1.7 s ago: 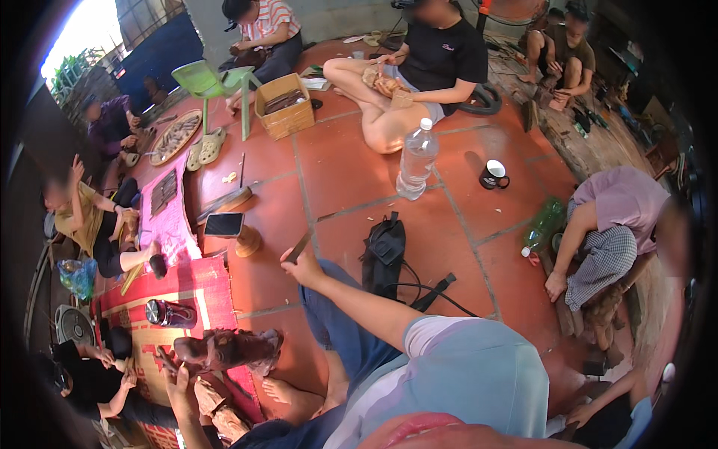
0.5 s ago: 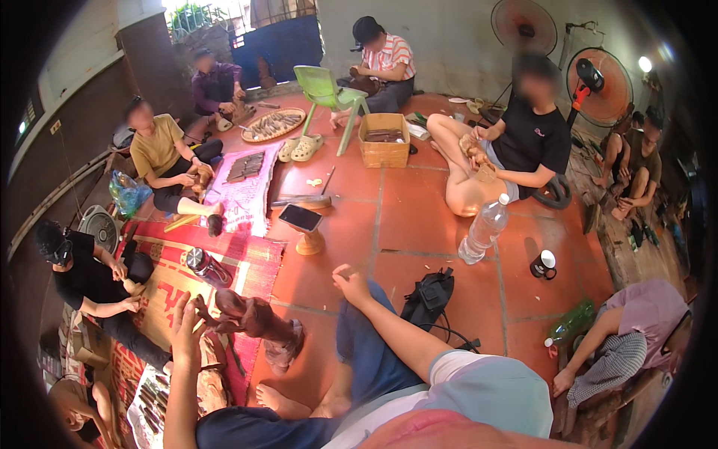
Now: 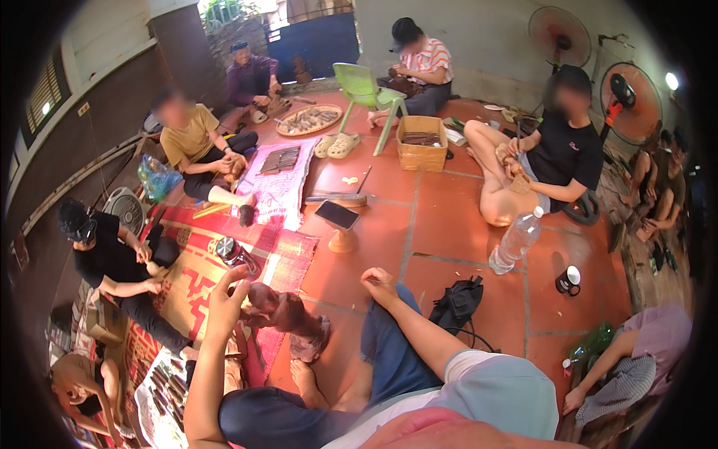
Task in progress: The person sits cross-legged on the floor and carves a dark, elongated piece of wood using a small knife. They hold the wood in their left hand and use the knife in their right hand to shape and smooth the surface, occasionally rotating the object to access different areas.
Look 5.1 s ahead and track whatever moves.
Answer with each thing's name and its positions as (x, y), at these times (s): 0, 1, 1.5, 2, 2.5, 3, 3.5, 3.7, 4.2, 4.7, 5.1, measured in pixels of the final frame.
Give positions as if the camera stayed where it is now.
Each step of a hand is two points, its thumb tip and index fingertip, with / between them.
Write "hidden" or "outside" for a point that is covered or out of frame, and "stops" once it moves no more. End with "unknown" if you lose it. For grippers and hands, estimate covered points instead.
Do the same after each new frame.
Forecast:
flat metal carving knife: (374, 278) (299, 289) (313, 238) (299, 259) (272, 227) (557, 159) (549, 166) (553, 176) (269, 253) (273, 231) (260, 244)
left hand: (246, 285)/(243, 268) (241, 284)/(257, 288) (233, 279)/(255, 279) (236, 278)/(256, 280) (237, 280)/(259, 280) (273, 292)/(263, 273) (275, 297)/(265, 274) (277, 298)/(267, 272) (278, 311)/(272, 288) stops
right hand: (364, 280)/(365, 278) (272, 308)/(272, 305) (287, 269)/(288, 266) (279, 293)/(279, 289) (268, 273)/(266, 269) (504, 123)/(518, 114) (533, 137)/(547, 136) (503, 134)/(503, 132) (267, 285)/(268, 280) (270, 276)/(268, 266) (264, 282)/(266, 276)

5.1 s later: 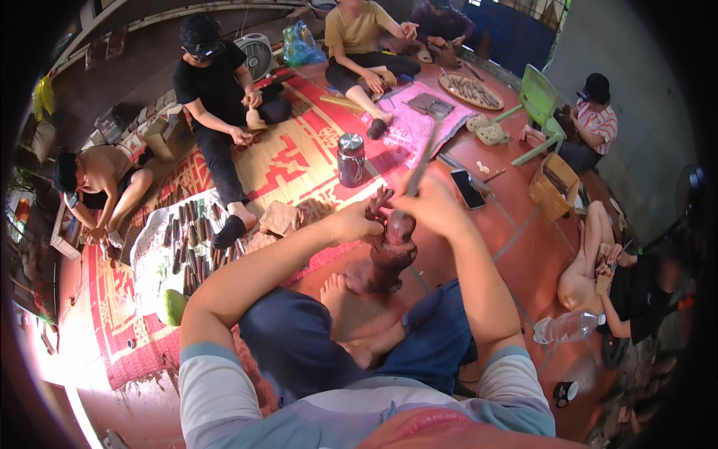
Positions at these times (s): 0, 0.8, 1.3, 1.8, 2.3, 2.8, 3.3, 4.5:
flat metal carving knife: (421, 166) (439, 161) (422, 160) (475, 193) (427, 182) (389, 171) (381, 146) (417, 162)
left hand: (384, 229)/(391, 209) (384, 231)/(395, 209) (383, 229)/(393, 209) (382, 247)/(392, 210) (386, 255)/(386, 224) (359, 236)/(360, 210) (339, 222)/(339, 199) (392, 242)/(395, 228)
right hand: (398, 199)/(403, 197) (409, 196)/(411, 189) (399, 198)/(403, 195) (425, 213)/(433, 206) (392, 213)/(398, 209) (371, 208)/(375, 200) (364, 194)/(365, 189) (397, 201)/(400, 197)

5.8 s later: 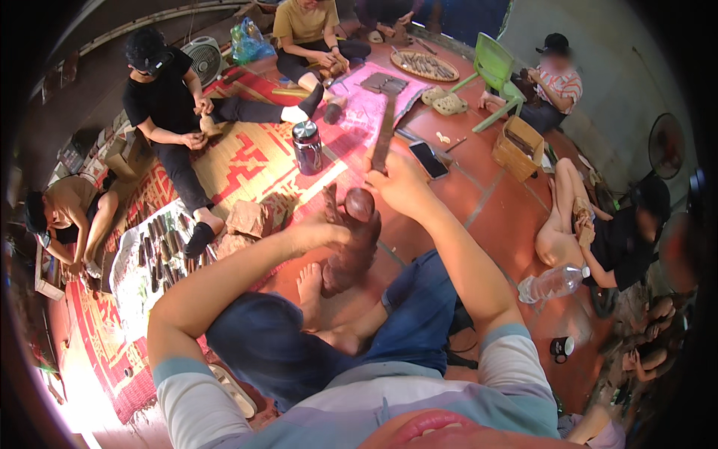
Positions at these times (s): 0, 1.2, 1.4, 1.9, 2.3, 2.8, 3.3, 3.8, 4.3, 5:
flat metal carving knife: (384, 137) (374, 138) (374, 131) (366, 144) (391, 131) (418, 158) (403, 179) (411, 159) (408, 207) (413, 194)
left hand: (350, 237)/(354, 220) (357, 237)/(362, 220) (360, 236)/(360, 229) (356, 240)/(363, 218) (359, 237)/(363, 209) stops
right hand: (354, 181)/(356, 177) (353, 184)/(358, 179) (357, 178)/(359, 172) (358, 178)/(359, 174) (373, 165)/(376, 160) (374, 187)/(379, 184) (371, 196)/(376, 193) (372, 187)/(375, 184) (366, 205)/(373, 203) (377, 199)/(381, 197)

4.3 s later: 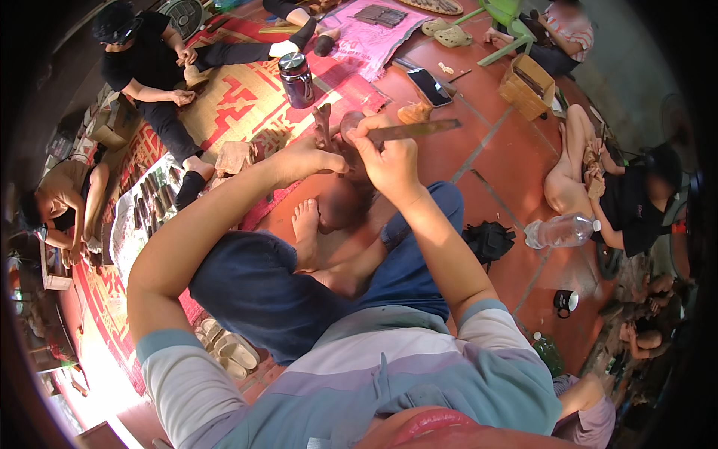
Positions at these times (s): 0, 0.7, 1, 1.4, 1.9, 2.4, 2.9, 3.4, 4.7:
flat metal carving knife: (406, 131) (411, 117) (422, 108) (441, 122) (429, 123) (454, 165) (446, 178) (431, 189) (406, 184)
left hand: (345, 167)/(355, 136) (347, 167)/(355, 136) (343, 169)/(349, 138) (349, 167)/(355, 135) (346, 168)/(351, 139) (339, 117)/(339, 102) (243, 237)/(240, 228) (222, 147)/(239, 150) (334, 100)/(328, 113)
right hand: (357, 130)/(365, 127) (369, 123)/(375, 121) (378, 117)/(381, 118) (389, 116)/(395, 119) (372, 131)/(379, 127) (427, 160)/(426, 155) (437, 171)/(425, 166) (418, 181)/(419, 172) (384, 174)/(395, 170)

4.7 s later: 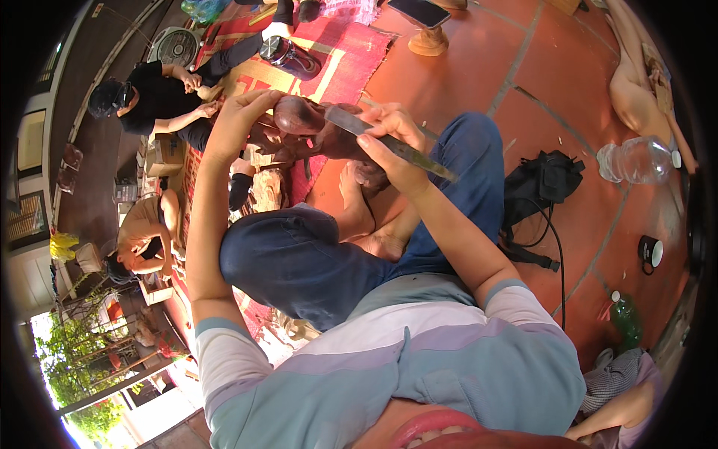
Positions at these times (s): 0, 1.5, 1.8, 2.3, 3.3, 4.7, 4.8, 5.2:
flat metal carving knife: (390, 144) (365, 165) (364, 163) (453, 110) (432, 115) (423, 159) (400, 170) (425, 128)
left hand: (274, 91)/(285, 100) (288, 93)/(289, 92) (290, 93)/(291, 93) (301, 91)/(304, 85) (315, 88)/(314, 88) (305, 69)/(312, 66) (304, 70)/(312, 65) (308, 64)/(312, 64)
right hand: (360, 141)/(369, 133) (337, 153)/(346, 155) (335, 154)/(345, 155) (428, 94)/(421, 93) (390, 118)/(392, 114) (361, 142)/(362, 141) (355, 143)/(355, 143) (362, 135)/(363, 131)

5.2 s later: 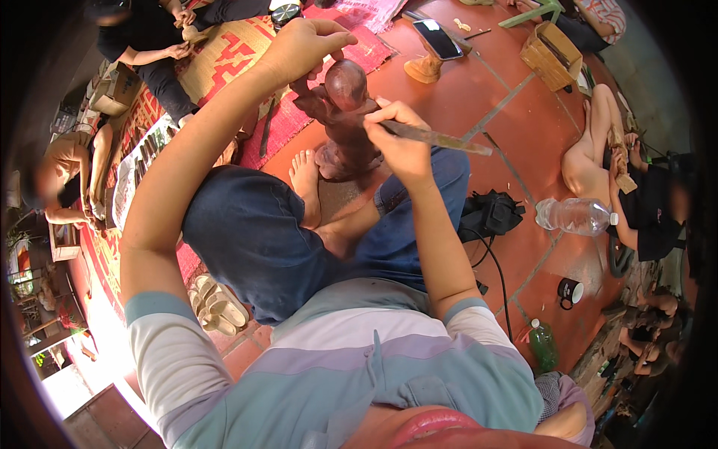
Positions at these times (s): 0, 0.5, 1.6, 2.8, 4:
dark carved wooden figurine: (348, 119) (344, 123) (346, 123) (351, 124) (363, 124)
flat metal carving knife: (429, 137) (408, 122) (422, 148) (436, 142) (457, 155)
left hand: (355, 39)/(348, 42) (350, 40)/(349, 42) (352, 40)/(352, 40) (350, 43)/(351, 41) (177, 81)/(181, 68)
right hand: (367, 122)/(370, 120) (359, 124)/(366, 119) (368, 122)/(378, 120) (387, 114)/(399, 118) (433, 131)/(439, 128)

